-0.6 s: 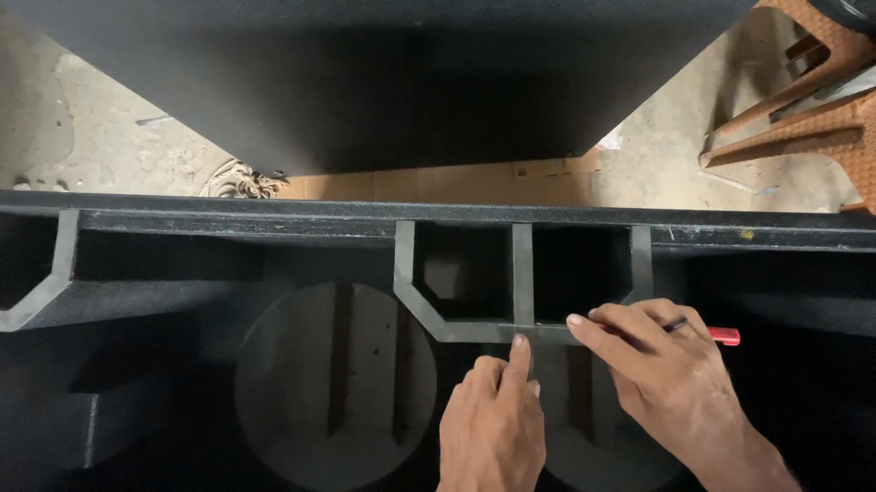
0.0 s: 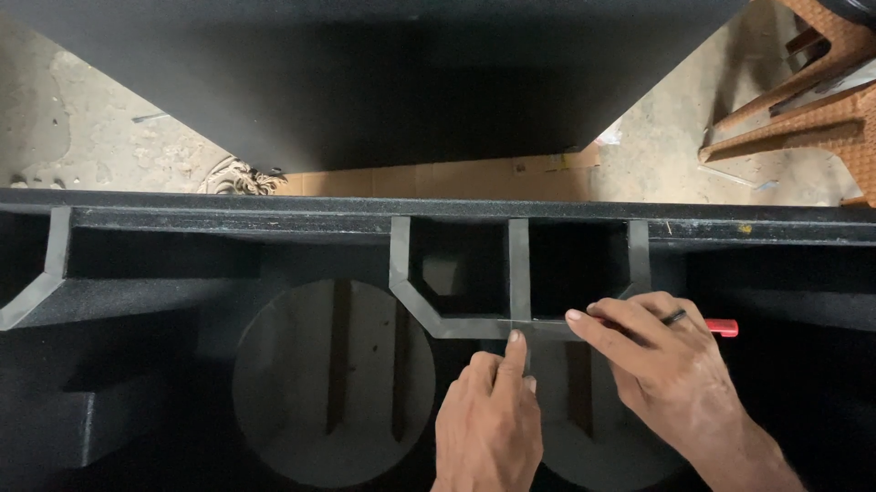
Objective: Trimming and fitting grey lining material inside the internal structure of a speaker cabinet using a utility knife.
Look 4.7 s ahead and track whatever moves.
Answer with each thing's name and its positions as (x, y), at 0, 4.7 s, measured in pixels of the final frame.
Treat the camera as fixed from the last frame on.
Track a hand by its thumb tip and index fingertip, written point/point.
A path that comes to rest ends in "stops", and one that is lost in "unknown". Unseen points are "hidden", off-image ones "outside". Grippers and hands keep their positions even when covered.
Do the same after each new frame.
red utility knife: (671, 324) outside
left hand: (528, 387)/(517, 331) outside
right hand: (604, 331)/(577, 318) outside

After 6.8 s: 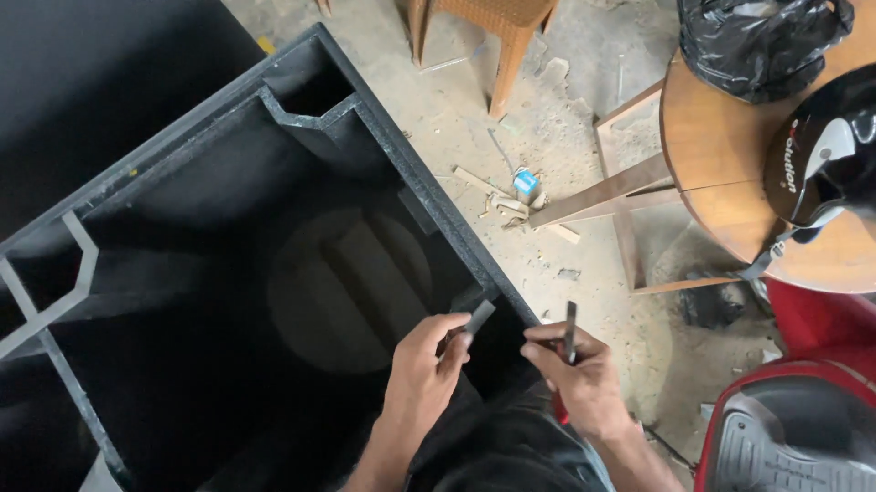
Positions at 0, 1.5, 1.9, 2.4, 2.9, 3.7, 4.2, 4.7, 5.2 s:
red utility knife: (565, 366) (541, 363) (522, 360) (517, 363) (517, 362) (520, 365) (518, 364) (508, 355) (518, 345)
narrow grey lining strip: (472, 324) (466, 306) (445, 316) (448, 326) (449, 325) (451, 325) (449, 324) (446, 321) (439, 319)
left hand: (473, 344)/(472, 321) (481, 308)/(478, 291) (462, 333)/(442, 304) (443, 322)/(437, 337) (442, 321)/(436, 337) (440, 322)/(438, 337) (439, 321)/(436, 336) (436, 319)/(436, 333) (446, 314)/(441, 325)
right hand: (528, 349)/(525, 340) (527, 363)/(501, 324) (511, 360)/(500, 287) (505, 364)/(482, 310) (513, 367)/(484, 307) (510, 367)/(488, 309) (512, 366)/(487, 307) (503, 365)/(471, 312) (534, 360)/(513, 331)

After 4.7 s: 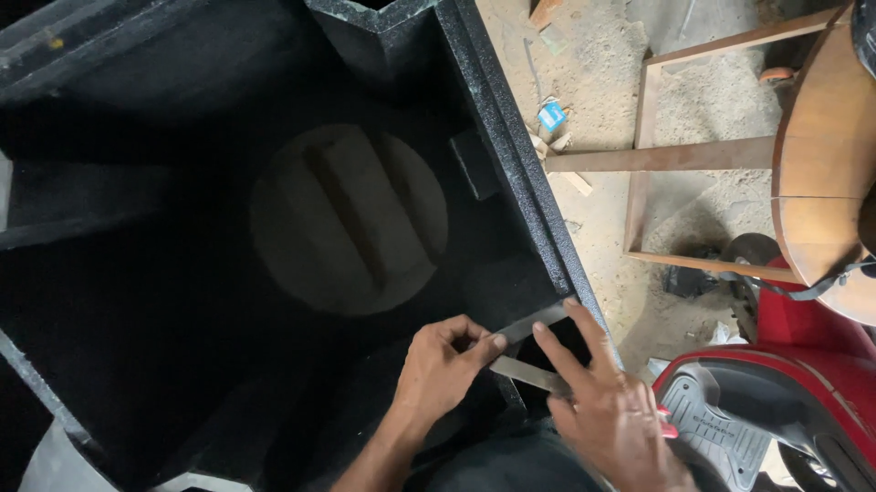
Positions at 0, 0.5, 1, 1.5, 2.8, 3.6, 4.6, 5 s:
red utility knife: (578, 391) (590, 381) (579, 377) (576, 378) (652, 433) (587, 491) (608, 443) (605, 403)
narrow grey lining strip: (506, 336) (503, 338) (501, 338) (501, 338) (509, 375) (513, 431) (512, 369) (512, 357)
left hand: (500, 338)/(497, 353) (515, 337)/(503, 345) (515, 334)/(504, 344) (514, 335)/(504, 343) (503, 391)/(505, 389) (502, 436)/(487, 413) (513, 372)/(509, 355) (507, 360)/(506, 351)
right hand: (564, 396)/(538, 330) (605, 400)/(589, 367) (594, 399)/(574, 368) (590, 396)/(570, 368) (619, 446)/(622, 410) (549, 490)/outside (576, 439)/(576, 435) (573, 402)/(562, 386)

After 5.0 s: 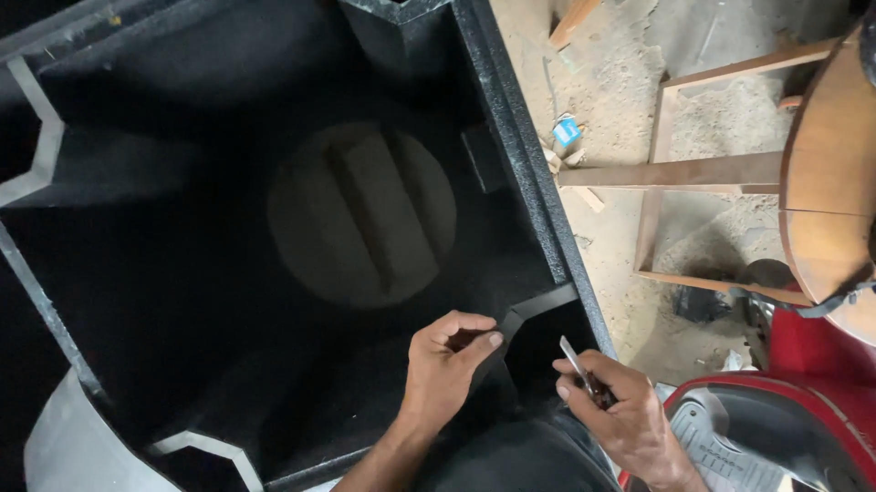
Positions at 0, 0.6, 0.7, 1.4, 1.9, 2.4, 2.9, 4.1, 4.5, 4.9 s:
red utility knife: (594, 388) (597, 376) (594, 376) (564, 374) (564, 377) (554, 375) (551, 371) (564, 356) (562, 356) (583, 346)
narrow grey lining strip: (504, 333) (503, 327) (503, 327) (504, 328) (505, 332) (503, 333) (502, 334) (489, 360) (490, 358) (493, 343)
left hand: (498, 336)/(498, 327) (497, 332)/(495, 322) (498, 332)/(496, 323) (500, 331)/(496, 324) (504, 335)/(498, 327) (500, 331)/(497, 326) (499, 332)/(497, 325) (479, 367)/(479, 365) (482, 365)/(483, 363) (492, 347)/(486, 331)
right hand: (562, 385)/(553, 371) (564, 378)/(554, 361) (562, 378)/(552, 360) (549, 368)/(520, 319) (549, 373)/(521, 321) (546, 377)/(515, 319) (546, 374)/(512, 316) (556, 363)/(516, 317) (554, 363)/(514, 316) (577, 377)/(553, 322)

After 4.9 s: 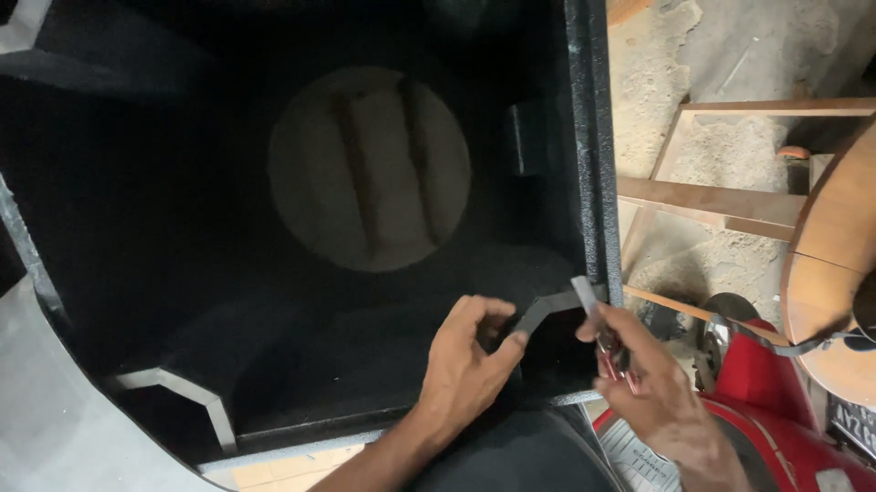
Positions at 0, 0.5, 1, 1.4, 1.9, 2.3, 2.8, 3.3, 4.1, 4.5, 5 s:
red utility knife: (610, 350) (587, 382) (586, 384) (589, 381) (620, 377) (627, 380) (608, 377) (600, 374) (609, 379) (603, 372) (593, 374)
narrow grey lining strip: (521, 331) (525, 311) (523, 312) (525, 312) (538, 305) (547, 305) (544, 309) (540, 312) (547, 314) (536, 311) (541, 300)
left hand: (521, 335)/(515, 317) (536, 308)/(534, 305) (539, 306)/(529, 302) (538, 309)/(532, 305) (546, 324)/(549, 306) (548, 315)/(559, 312) (549, 315)/(549, 303) (549, 314)/(552, 303) (547, 314)/(561, 293) (545, 312)/(540, 298) (549, 302)/(547, 291)
right hand: (598, 379)/(582, 320) (577, 391)/(583, 358) (574, 392)/(578, 354) (580, 391)/(582, 354) (603, 386)/(615, 355) (609, 384)/(624, 360) (597, 381)/(597, 363) (589, 380)/(589, 357) (606, 384)/(600, 370) (598, 383)/(590, 361) (584, 379)/(582, 367)

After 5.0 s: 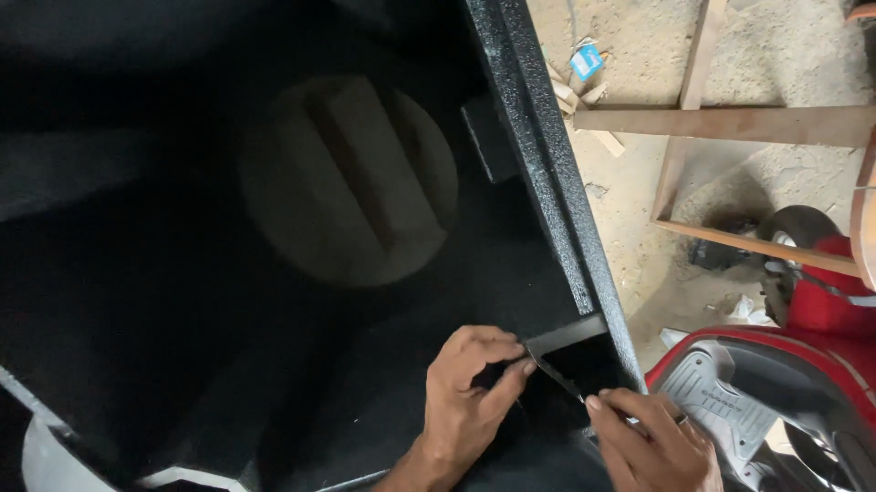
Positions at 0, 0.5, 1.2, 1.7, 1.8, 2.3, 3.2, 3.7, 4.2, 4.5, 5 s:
red utility knife: (605, 413) (604, 406) (604, 408) (605, 409) (602, 407) (591, 397) (669, 427) (655, 431) (679, 465) outside (650, 486)
narrow grey lining strip: (521, 358) (520, 354) (520, 358) (521, 362) (520, 362) (518, 362) (515, 427) (495, 434) (499, 425) (496, 417) (496, 417)
left hand: (531, 361)/(523, 351) (529, 358)/(523, 348) (532, 359)/(530, 353) (534, 362)/(531, 356) (533, 363)/(531, 358) (534, 363)/(530, 359) (521, 368)/(521, 346) (533, 371)/(522, 366) (541, 367)/(526, 374) (519, 435)/(499, 414) outside
right hand: (596, 418)/(591, 407) (598, 411)/(592, 404) (603, 417)/(589, 403) (607, 416)/(588, 401) (602, 415)/(586, 401) (592, 413)/(574, 385) (656, 449)/(673, 404) (642, 451)/(658, 411) (663, 483)/(690, 444) outside/(688, 477) outside/(662, 462)

